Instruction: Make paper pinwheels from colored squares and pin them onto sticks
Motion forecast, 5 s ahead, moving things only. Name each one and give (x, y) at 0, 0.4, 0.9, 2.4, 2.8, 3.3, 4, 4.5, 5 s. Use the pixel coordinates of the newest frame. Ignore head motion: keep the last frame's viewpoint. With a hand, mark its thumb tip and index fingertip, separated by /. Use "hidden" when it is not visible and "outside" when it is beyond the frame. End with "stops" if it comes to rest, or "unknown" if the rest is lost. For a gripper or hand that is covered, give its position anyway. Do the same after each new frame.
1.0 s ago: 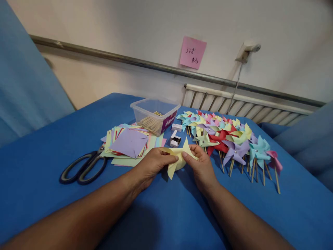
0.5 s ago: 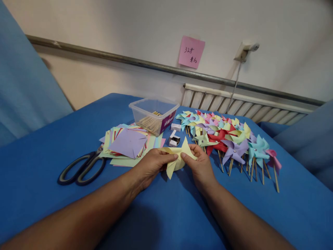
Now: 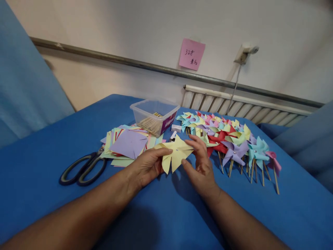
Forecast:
yellow paper pinwheel: (176, 151) (174, 148) (175, 151) (176, 156) (175, 157) (178, 169) (183, 153) (181, 155) (173, 149)
left hand: (175, 151)/(177, 146) (172, 149)/(174, 144) (175, 152)/(176, 148) (179, 156)/(180, 155) (179, 157)/(180, 156) (178, 169)/(180, 168) (180, 155)/(180, 151) (180, 155)/(181, 153) (172, 148)/(174, 145)

